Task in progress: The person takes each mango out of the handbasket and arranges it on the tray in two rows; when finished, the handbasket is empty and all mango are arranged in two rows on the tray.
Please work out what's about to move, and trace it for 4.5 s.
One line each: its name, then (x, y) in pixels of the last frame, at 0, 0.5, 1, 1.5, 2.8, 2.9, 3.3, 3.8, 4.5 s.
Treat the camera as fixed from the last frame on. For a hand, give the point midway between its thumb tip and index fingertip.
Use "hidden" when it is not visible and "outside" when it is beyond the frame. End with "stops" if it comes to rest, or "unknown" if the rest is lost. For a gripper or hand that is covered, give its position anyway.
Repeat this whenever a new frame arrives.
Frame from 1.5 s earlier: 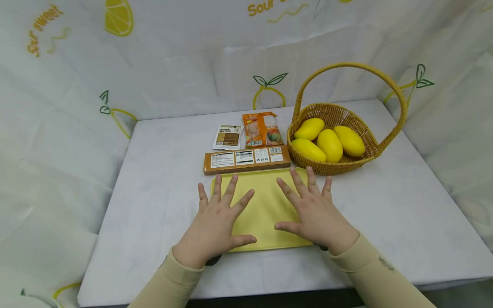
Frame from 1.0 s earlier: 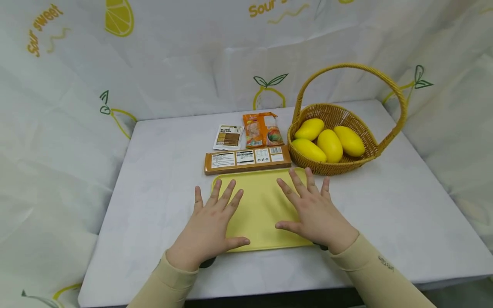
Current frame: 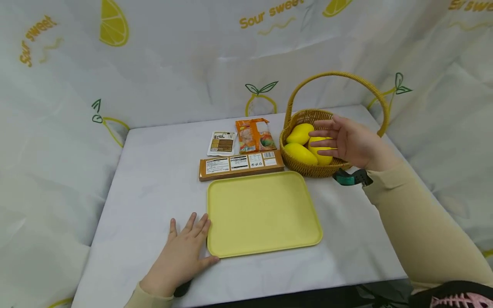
yellow mango: (300, 155) (300, 155) (300, 155) (296, 149) (284, 154) (275, 161) (238, 188) (228, 197) (222, 198)
right hand: (327, 122) (319, 121) (304, 131) (294, 142) (282, 143) (274, 151) (236, 177) (223, 187) (222, 187)

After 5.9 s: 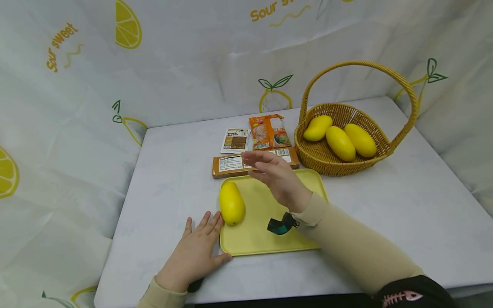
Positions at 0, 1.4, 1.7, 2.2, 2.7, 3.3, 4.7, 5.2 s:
yellow mango: (340, 143) (340, 143) (340, 143) (338, 143) (331, 148) (318, 147) (314, 131) (317, 133)
right hand: (255, 159) (375, 99) (370, 102) (356, 113) (340, 126) (325, 134) (312, 123) (321, 119)

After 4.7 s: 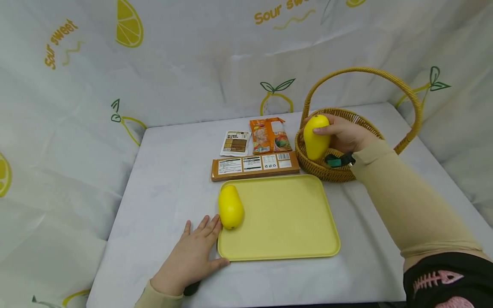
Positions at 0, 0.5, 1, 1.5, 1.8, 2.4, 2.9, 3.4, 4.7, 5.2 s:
yellow mango: (317, 137) (320, 139) (309, 160) (287, 188) (284, 195) stops
right hand: (314, 127) (323, 125) (313, 147) (288, 176) (282, 183) (283, 177) (281, 173) (283, 171) (365, 108) (363, 116)

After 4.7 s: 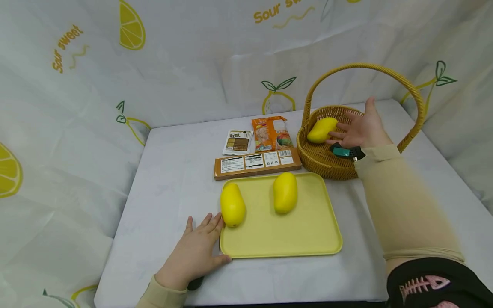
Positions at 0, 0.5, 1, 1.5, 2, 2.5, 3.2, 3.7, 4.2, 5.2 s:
yellow mango: (322, 130) (322, 129) (321, 125) (324, 124) (331, 118) (314, 129) (273, 185) (262, 213) (260, 227) (259, 224)
right hand: (367, 104) (365, 113) (343, 115) (343, 108) (341, 99) (319, 106) (273, 171) (260, 200) (256, 213) (260, 210)

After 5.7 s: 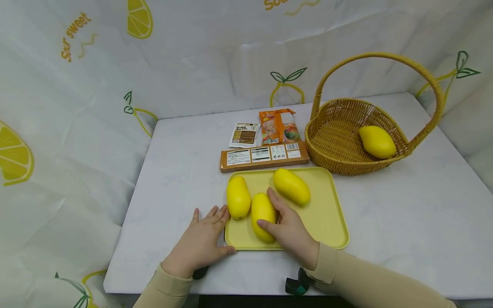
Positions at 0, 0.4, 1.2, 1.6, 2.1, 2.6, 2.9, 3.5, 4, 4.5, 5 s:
yellow mango: (377, 141) (377, 141) (377, 141) (377, 141) (377, 141) (363, 139) (355, 138) (329, 131) (320, 130) (322, 129) (335, 122)
right hand: (268, 205) (274, 210) (391, 96) (403, 90) (417, 94) unknown

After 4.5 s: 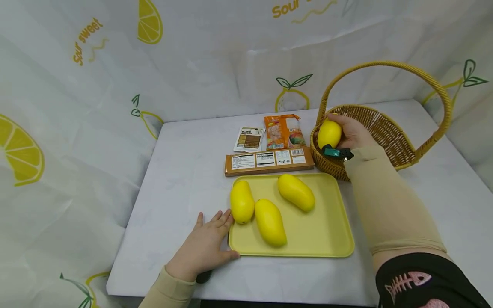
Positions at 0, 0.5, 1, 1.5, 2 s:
yellow mango: (329, 135) (341, 128) (342, 155) (344, 190) (336, 214)
right hand: (331, 115) (345, 106) (342, 129) (344, 165) (337, 192)

